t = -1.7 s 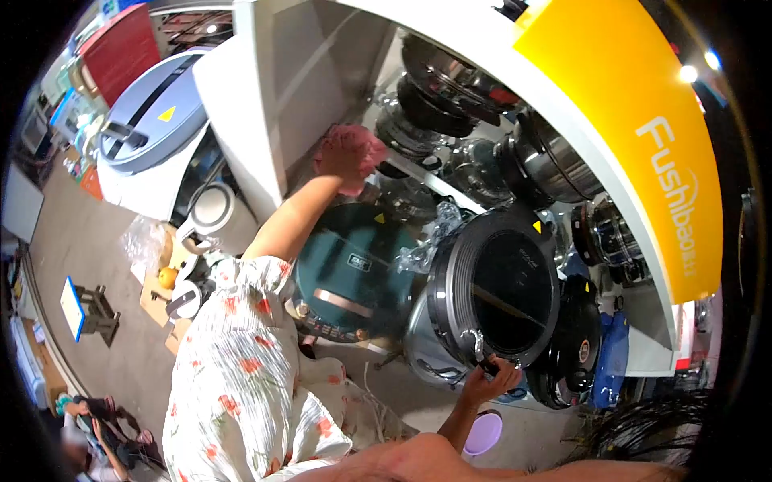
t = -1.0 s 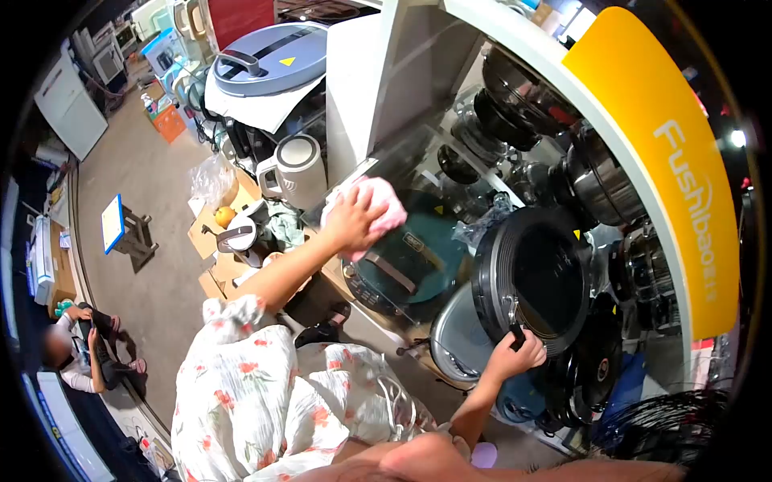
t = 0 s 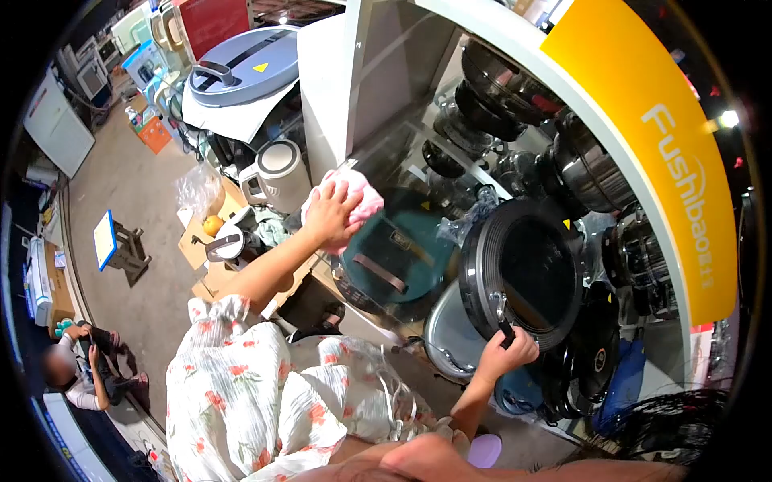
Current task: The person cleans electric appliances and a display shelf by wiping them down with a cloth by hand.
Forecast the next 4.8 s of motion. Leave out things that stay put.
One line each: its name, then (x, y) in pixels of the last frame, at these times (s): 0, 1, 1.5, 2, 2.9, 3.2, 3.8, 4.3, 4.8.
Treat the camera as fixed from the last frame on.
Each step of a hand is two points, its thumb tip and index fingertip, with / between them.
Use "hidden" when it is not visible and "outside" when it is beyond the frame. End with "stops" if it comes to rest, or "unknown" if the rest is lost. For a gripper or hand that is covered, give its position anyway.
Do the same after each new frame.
pink cloth: (349, 204) (349, 235) (394, 276) (333, 242) (314, 210) (402, 268) (420, 197) (431, 289) (432, 284)
left hand: (362, 219)/(363, 191) (361, 252)/(359, 223) (399, 301)/(407, 270) (348, 261)/(346, 231) (329, 200)/(330, 187) (405, 283)/(413, 245) (427, 206)/(428, 186) (426, 309)/(447, 283) (434, 298)/(447, 273)

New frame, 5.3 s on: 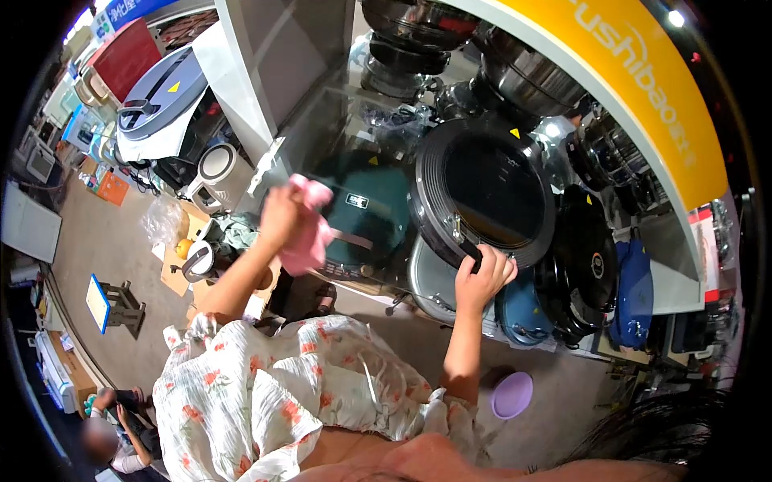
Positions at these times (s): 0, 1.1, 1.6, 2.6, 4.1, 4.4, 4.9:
pink cloth: (306, 224) (330, 257) (335, 235) (261, 245) (291, 150) (266, 196) (356, 139)
round black electric griddle with ribbed gray rim: (482, 196) (472, 193) stops
left hand: (310, 211)/(309, 196) (323, 241)/(342, 238) (330, 216)/(351, 211) (244, 226)/(259, 211) (283, 141)/(297, 129) (262, 176)/(273, 159) (375, 129)/(372, 126)
right hand: (475, 254)/(481, 246) (478, 254)/(482, 247) (479, 255)/(482, 251) (473, 252)/(483, 251) (485, 265)/(490, 258) (479, 258)/(490, 259) (485, 268)/(490, 259)

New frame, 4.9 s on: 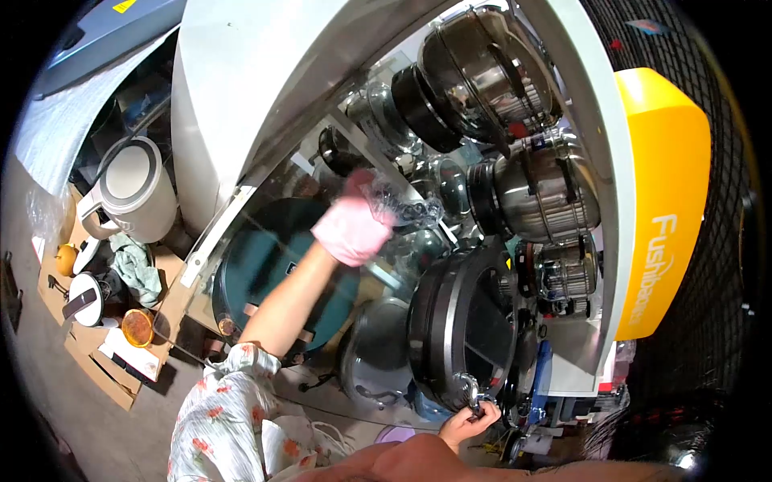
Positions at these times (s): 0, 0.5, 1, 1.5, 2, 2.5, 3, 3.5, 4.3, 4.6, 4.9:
pink cloth: (355, 224) (365, 274) (393, 352) outside (368, 322) (380, 273) (395, 254) (387, 396) (375, 392) (444, 420) (438, 438)
left hand: (388, 224)/(385, 216) (404, 284)/(401, 275) (421, 366)/(421, 355) (334, 480)/(355, 470) (384, 341)/(400, 323) (399, 289)/(420, 272) (417, 263)/(428, 251) (399, 408)/(412, 388) (368, 412)/(396, 390) (438, 436)/(457, 425) (433, 447)/(453, 442)
right hand: (472, 410)/(480, 405) (472, 408)/(481, 403) (473, 407)/(482, 403) (469, 401)/(479, 398) (472, 403)/(479, 400) (468, 404)/(474, 401) (471, 401)/(477, 399) (470, 408)/(484, 399) (464, 450)/(469, 442) (440, 466)/(441, 460) (452, 469)/(453, 462)

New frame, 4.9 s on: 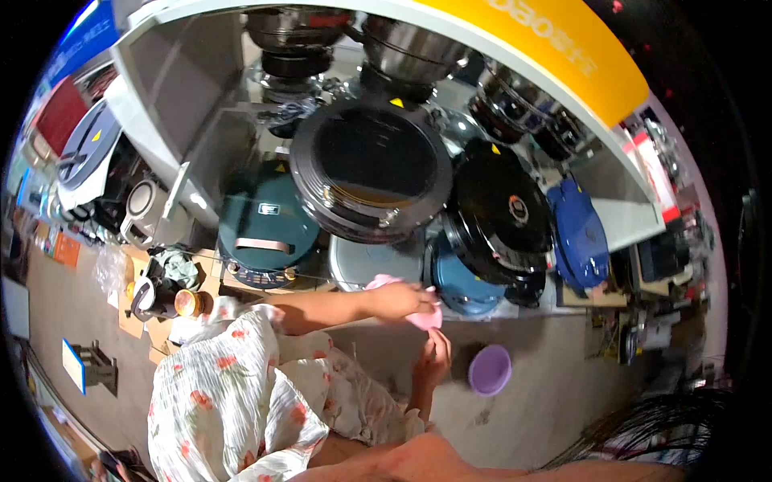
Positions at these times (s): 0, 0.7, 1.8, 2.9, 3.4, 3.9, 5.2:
pink cloth: (408, 301) (245, 173) (264, 126) (177, 156) (165, 181) (156, 179) (361, 116)
round black electric griddle with ribbed gray rim: (370, 169) (370, 167) (356, 160) (259, 154) (248, 162) stops
left hand: (406, 315)/(432, 306) (247, 152)/(262, 141) (282, 114)/(290, 123) (187, 134)/(200, 136) (172, 164)/(183, 161) (160, 165)/(164, 159) (381, 137)/(372, 111)
right hand: (432, 339)/(432, 330) (440, 208)/(423, 206) (449, 208)/(432, 208) (333, 169)/(324, 173) (319, 170)/(309, 174) (314, 183)/(316, 185) (450, 294)/(452, 280)

